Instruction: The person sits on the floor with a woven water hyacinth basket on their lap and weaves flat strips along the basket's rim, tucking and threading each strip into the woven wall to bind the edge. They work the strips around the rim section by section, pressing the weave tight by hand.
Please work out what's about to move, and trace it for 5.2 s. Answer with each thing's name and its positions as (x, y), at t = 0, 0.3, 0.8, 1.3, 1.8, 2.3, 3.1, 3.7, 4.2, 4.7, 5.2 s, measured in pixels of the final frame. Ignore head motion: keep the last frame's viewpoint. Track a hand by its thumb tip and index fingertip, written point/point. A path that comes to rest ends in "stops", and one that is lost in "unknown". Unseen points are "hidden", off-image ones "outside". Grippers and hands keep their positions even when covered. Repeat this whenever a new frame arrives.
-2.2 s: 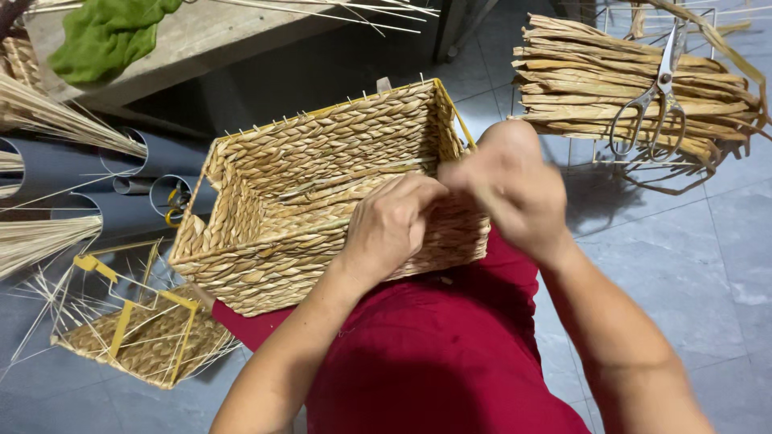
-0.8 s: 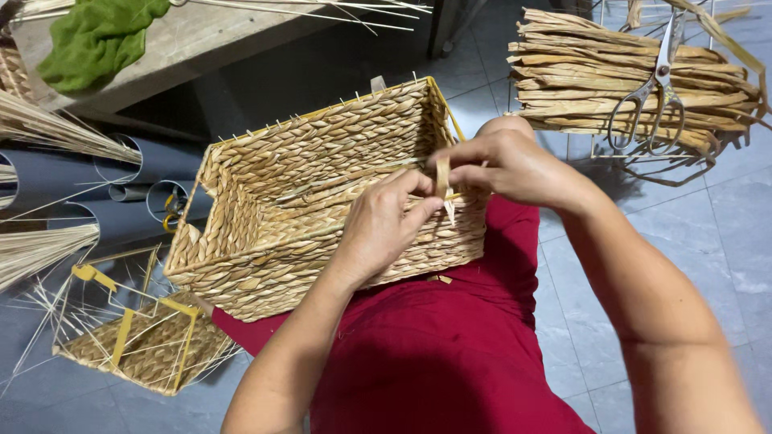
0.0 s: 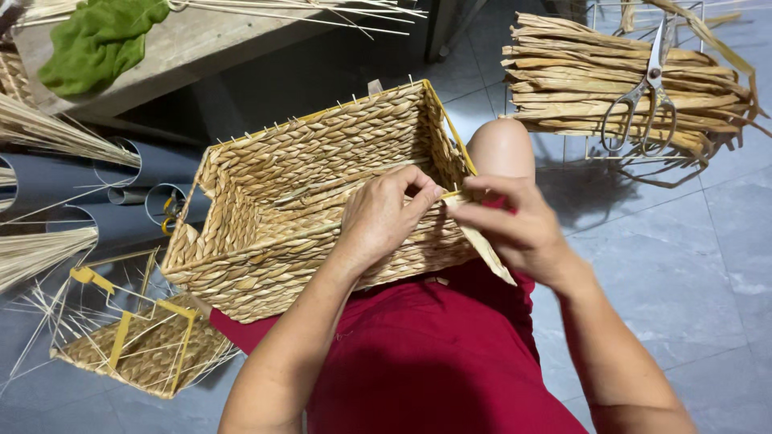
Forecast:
flat water hyacinth strip: (480, 241) (482, 206) (434, 132) (451, 162) (447, 179) (449, 175) (485, 210) (450, 160) (456, 172) (454, 176) (459, 190)
left hand: (439, 191)/(426, 195) (433, 206)/(438, 193) (447, 194)/(433, 190) (455, 205)/(436, 195) (451, 206)/(432, 187) (447, 187)/(436, 189) (453, 218)/(457, 195) (449, 180)/(442, 189) (467, 203)/(449, 195) (463, 211)/(442, 197) (456, 210)/(442, 195)
right hand: (485, 228)/(469, 214) (486, 211)/(477, 205) (442, 122)/(413, 88) (450, 146)/(438, 145) (450, 171)/(434, 163) (468, 216)/(465, 204) (513, 220)/(505, 217) (461, 139)/(450, 125) (462, 152)/(454, 151) (458, 159)/(453, 163) (466, 182)/(458, 179)

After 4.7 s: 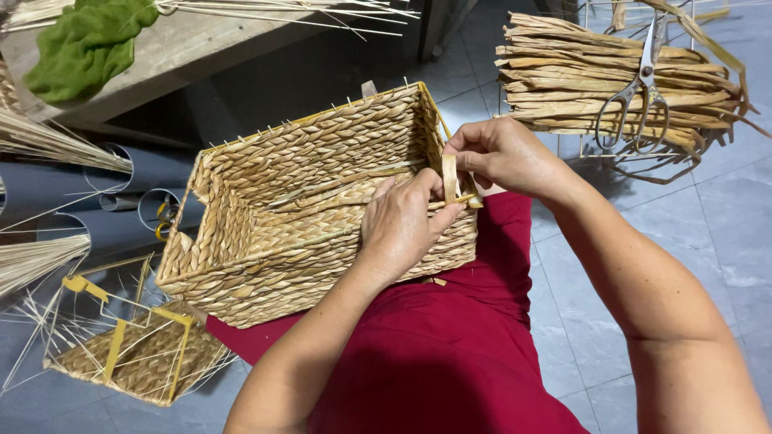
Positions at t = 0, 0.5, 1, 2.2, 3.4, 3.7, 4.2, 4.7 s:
flat water hyacinth strip: (450, 176) (456, 190) (455, 192) (468, 156) (471, 187) (470, 185) (464, 187) (463, 195)
left hand: (460, 211)/(439, 197) (453, 210)/(438, 196) (452, 189)/(440, 194) (457, 200)/(449, 189) (461, 205)/(444, 195) (461, 203)/(448, 194) (459, 203)/(441, 196) (461, 213)/(445, 197)
right hand: (453, 159)/(448, 163) (462, 182)/(454, 179) (476, 216)/(473, 207) (473, 134)/(469, 107) (465, 193)/(458, 189) (465, 191)/(452, 193) (460, 194)/(460, 193) (460, 202)/(462, 202)

